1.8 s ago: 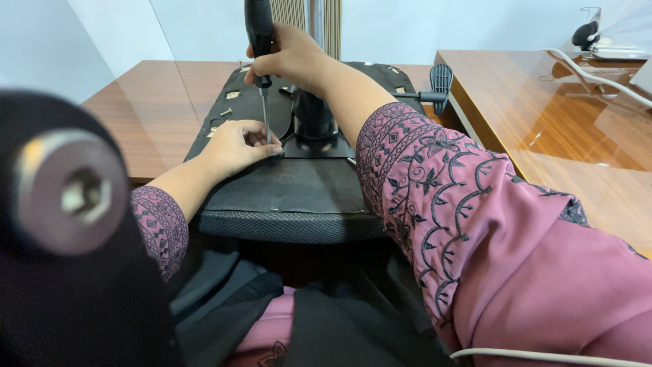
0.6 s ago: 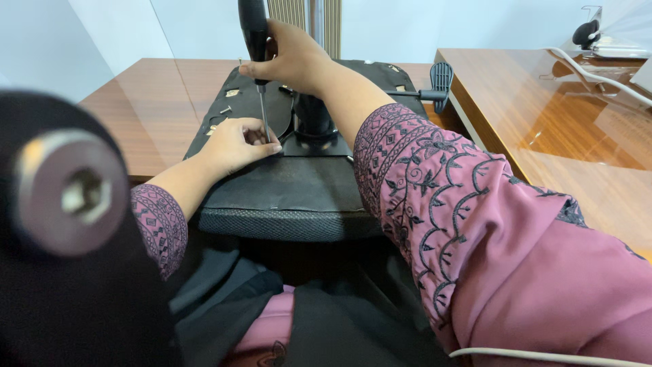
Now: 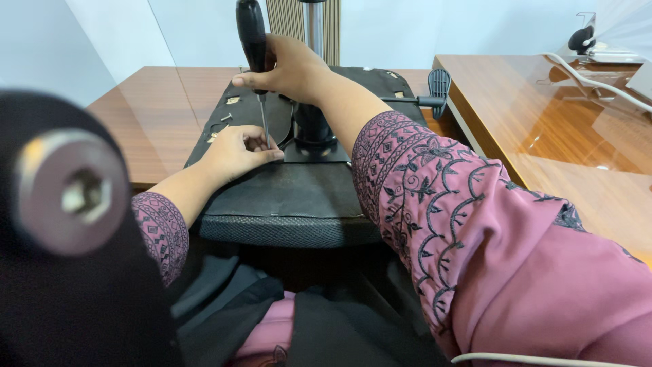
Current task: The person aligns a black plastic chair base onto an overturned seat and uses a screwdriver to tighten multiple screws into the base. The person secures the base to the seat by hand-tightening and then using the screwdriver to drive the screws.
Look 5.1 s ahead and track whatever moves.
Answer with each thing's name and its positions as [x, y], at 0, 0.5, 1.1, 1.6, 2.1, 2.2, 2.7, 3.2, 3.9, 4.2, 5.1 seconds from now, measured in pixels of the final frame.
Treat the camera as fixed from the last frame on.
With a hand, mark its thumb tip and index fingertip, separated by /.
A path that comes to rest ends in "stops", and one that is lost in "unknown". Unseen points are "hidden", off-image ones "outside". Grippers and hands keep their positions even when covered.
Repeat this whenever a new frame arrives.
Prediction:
right hand: [237, 87]/[261, 67] [247, 89]/[246, 63] [256, 80]/[251, 39] [246, 82]/[253, 39] [241, 79]/[255, 55] [241, 79]/[252, 57] [243, 78]/[255, 60] [241, 86]/[252, 45] [251, 85]/[251, 51] [237, 90]/[255, 65] [246, 77]/[245, 60]

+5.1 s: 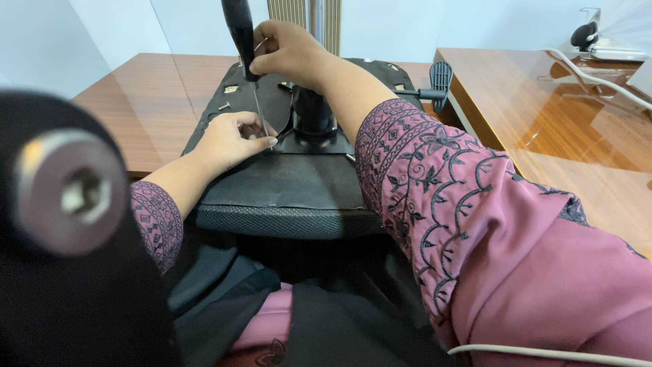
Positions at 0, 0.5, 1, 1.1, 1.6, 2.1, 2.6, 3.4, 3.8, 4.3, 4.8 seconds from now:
black-handled screwdriver: [247, 55] [250, 58] [260, 61] [261, 60] [264, 52] [257, 56] stops
right hand: [248, 67]/[246, 50] [240, 78]/[255, 54] [240, 85]/[260, 60] [243, 84]/[257, 54] [262, 70]/[251, 39] [246, 74]/[253, 37] [249, 69]/[247, 47] [247, 73]/[256, 53] [246, 72]/[252, 56] [248, 68]/[248, 52] [240, 72]/[255, 43]

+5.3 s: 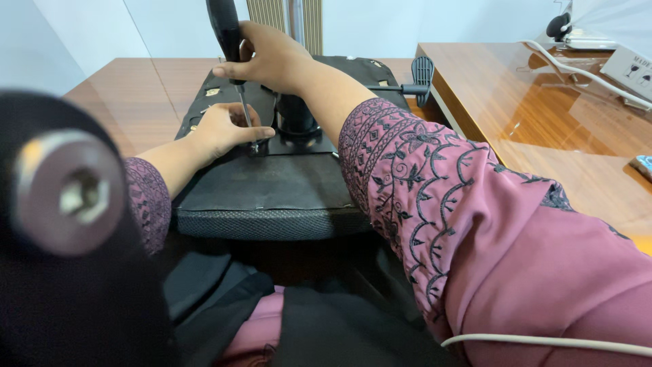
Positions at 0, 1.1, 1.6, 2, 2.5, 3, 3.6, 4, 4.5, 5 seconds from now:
left hand: [269, 134]/[255, 132] [233, 82]/[240, 83] [236, 88]/[245, 88] [238, 89]/[247, 88] [254, 108]/[255, 99] [254, 110]/[257, 100] [255, 109]/[258, 99] [254, 110]/[259, 97] [256, 110]/[262, 98] [260, 115]/[265, 102]
right hand: [217, 74]/[238, 45] [219, 73]/[244, 55] [226, 70]/[238, 51] [230, 67]/[234, 47] [236, 67]/[233, 46] [235, 66]/[229, 51] [228, 74]/[237, 59] [233, 74]/[231, 53] [227, 74]/[234, 65] [226, 78]/[245, 62]

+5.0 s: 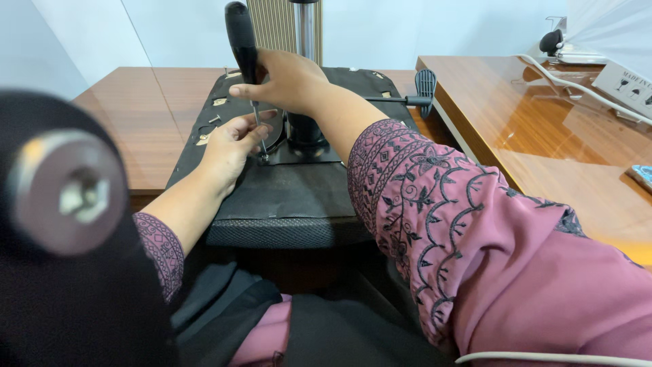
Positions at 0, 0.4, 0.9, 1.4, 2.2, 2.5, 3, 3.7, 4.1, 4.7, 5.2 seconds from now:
left hand: [266, 129]/[272, 116] [264, 127]/[271, 114] [266, 130]/[272, 116] [265, 131]/[273, 116] [264, 130]/[274, 120] [265, 132]/[274, 120] [266, 132]/[275, 122] [268, 134]/[276, 125] [272, 147]/[274, 138] [273, 154]/[273, 146] [273, 156]/[272, 145]
right hand: [234, 93]/[253, 77] [240, 90]/[253, 76] [242, 87]/[259, 77] [241, 87]/[251, 74] [242, 90]/[248, 74] [247, 88]/[253, 78] [241, 91]/[253, 76] [236, 95]/[246, 74] [231, 100]/[255, 77] [236, 93]/[253, 65] [247, 88]/[252, 77]

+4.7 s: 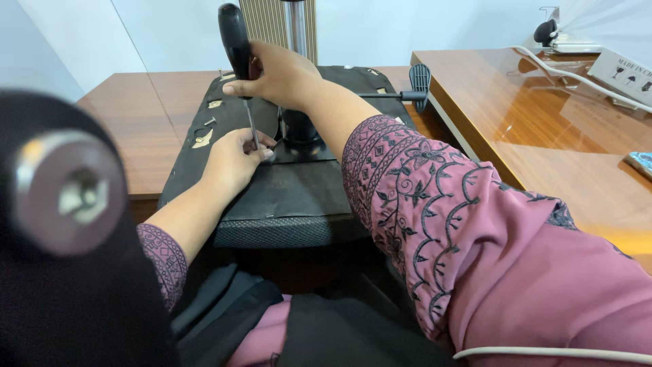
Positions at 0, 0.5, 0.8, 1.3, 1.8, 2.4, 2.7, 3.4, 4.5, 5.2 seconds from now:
left hand: [269, 154]/[269, 146] [270, 156]/[269, 146] [268, 153]/[266, 139] [265, 140]/[260, 132] [264, 140]/[263, 132] [264, 141]/[267, 130] [264, 141]/[268, 128] [265, 143]/[269, 128] [230, 95]/[251, 109] [230, 94]/[245, 101]
right hand: [230, 95]/[247, 66] [241, 89]/[246, 78] [235, 89]/[248, 75] [238, 91]/[245, 75] [239, 91]/[249, 76] [234, 92]/[252, 84] [236, 88]/[247, 82] [232, 89]/[248, 77] [238, 88]/[249, 72] [229, 83]/[220, 60]

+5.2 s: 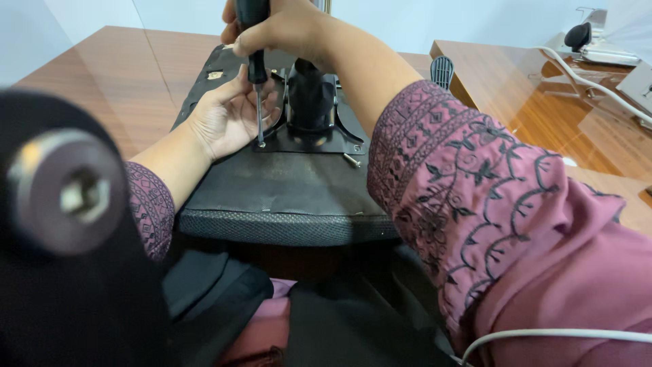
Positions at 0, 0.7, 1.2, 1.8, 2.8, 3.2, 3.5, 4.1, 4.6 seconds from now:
black-handled screwdriver: [256, 55] [239, 43] stops
left hand: [242, 68]/[256, 77] [221, 64]/[245, 74] [239, 75]/[248, 70] [238, 74]/[249, 75] [246, 81]/[250, 72] stops
right hand: [242, 55]/[234, 29] [235, 62]/[234, 33] [231, 63]/[238, 31] [240, 59]/[236, 34] [252, 54]/[233, 32] [251, 54]/[233, 32] [240, 56]/[244, 30] [235, 56]/[241, 37] [237, 55]/[242, 41]

